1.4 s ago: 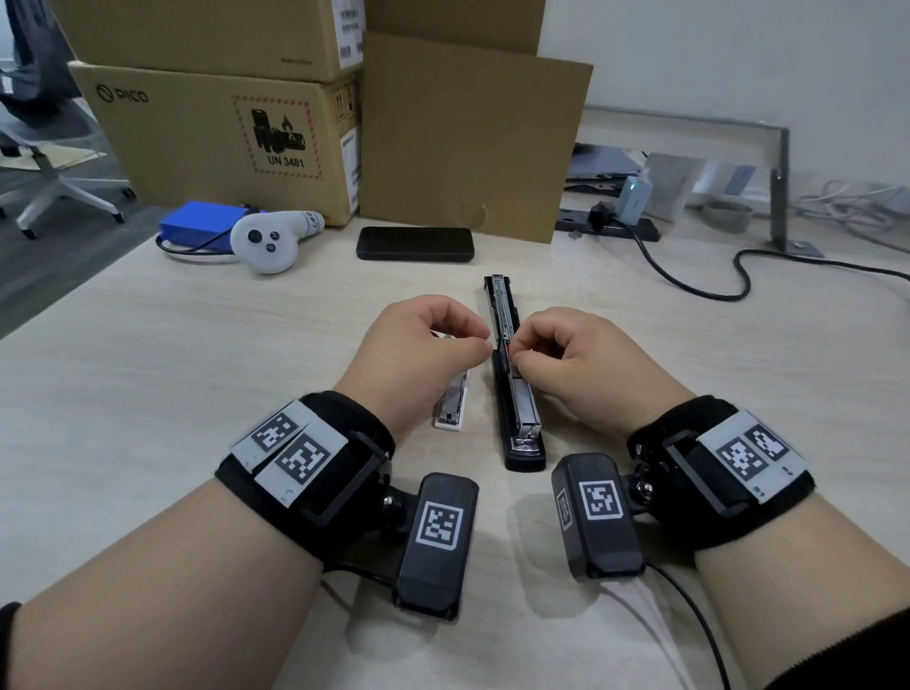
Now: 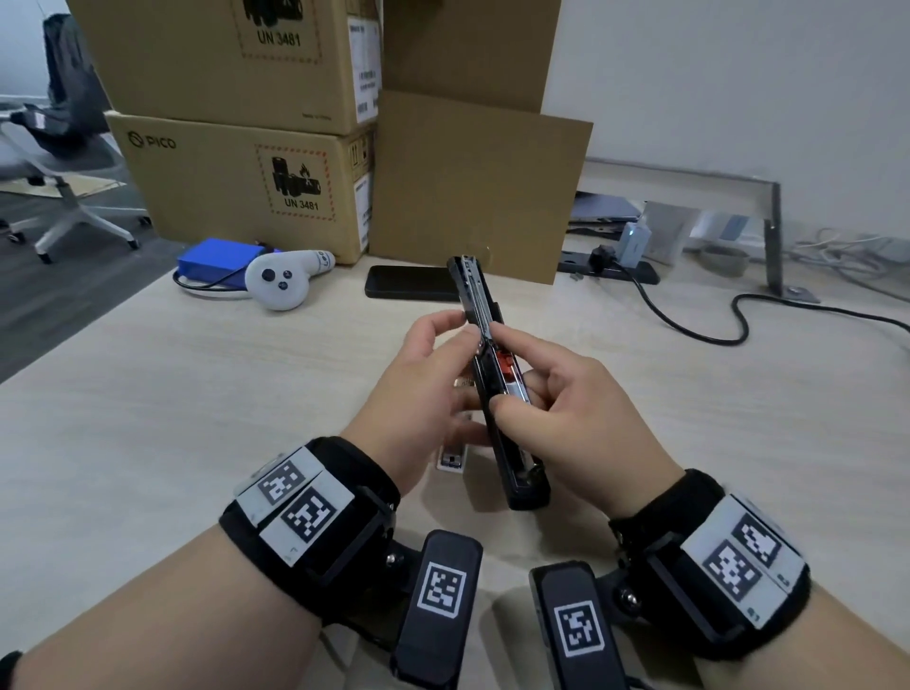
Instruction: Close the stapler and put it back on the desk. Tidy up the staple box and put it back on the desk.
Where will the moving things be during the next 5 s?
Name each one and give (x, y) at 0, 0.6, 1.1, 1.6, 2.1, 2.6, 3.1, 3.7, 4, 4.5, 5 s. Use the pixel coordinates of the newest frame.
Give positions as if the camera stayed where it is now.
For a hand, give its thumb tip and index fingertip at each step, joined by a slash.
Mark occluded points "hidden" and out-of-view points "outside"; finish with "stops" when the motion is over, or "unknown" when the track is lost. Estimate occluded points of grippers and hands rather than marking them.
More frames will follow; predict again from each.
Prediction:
black stapler: (498, 381) (501, 392) (492, 427) (519, 394) (531, 375) (514, 417) (508, 410) (559, 346) (554, 367) (568, 356) (577, 348)
left hand: (478, 328)/(486, 316) (513, 369)/(544, 325) (536, 395)/(551, 369) (528, 405)/(555, 354) (525, 390)/(565, 357) (524, 371)/(570, 366) (537, 388)/(560, 326) (493, 322)/(517, 321) (463, 358)/(463, 343) (447, 379)/(440, 325) (424, 371)/(437, 323)
right hand: (503, 400)/(479, 323) (552, 316)/(508, 355) (537, 334)/(494, 352) (546, 338)/(515, 332) (555, 333)/(534, 295) (535, 352)/(505, 370) (536, 344)/(499, 349) (545, 344)/(543, 316) (539, 350)/(543, 335) (560, 345)/(556, 324) (578, 351)/(577, 317)

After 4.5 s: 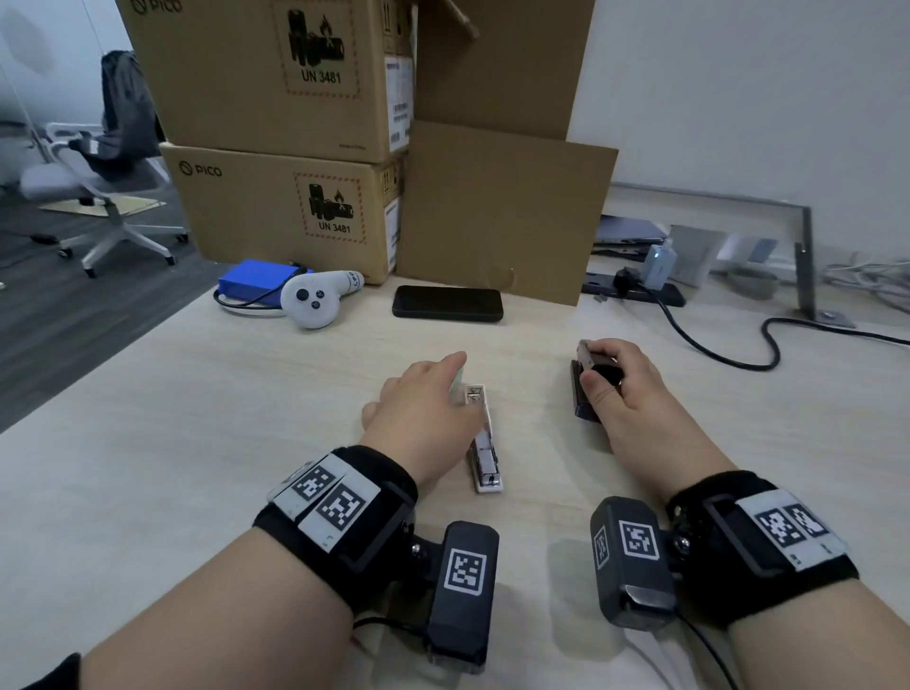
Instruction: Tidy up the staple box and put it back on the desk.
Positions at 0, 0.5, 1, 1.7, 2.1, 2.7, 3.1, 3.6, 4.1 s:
black stapler: (594, 380) (603, 372) (610, 356) stops
blue and white staple box: (483, 438) (483, 438) (489, 439) (521, 404) (557, 371) (518, 383) (516, 376) (515, 373) (542, 407)
left hand: (473, 400)/(466, 346) (450, 391)/(463, 344) (480, 405)/(482, 356) (491, 372)/(504, 330) (521, 377)/(536, 378) (507, 365)/(535, 388) (534, 387)/(541, 403) (532, 382)/(549, 400) (451, 346)/(463, 344)
right hand: (585, 369)/(581, 347) (603, 374)/(602, 341) (512, 402)/(498, 368) (550, 370)/(542, 358) (593, 339)/(590, 322) (514, 402)/(515, 371) (514, 409)/(516, 384) (514, 419)/(511, 382) (530, 424)/(541, 393)

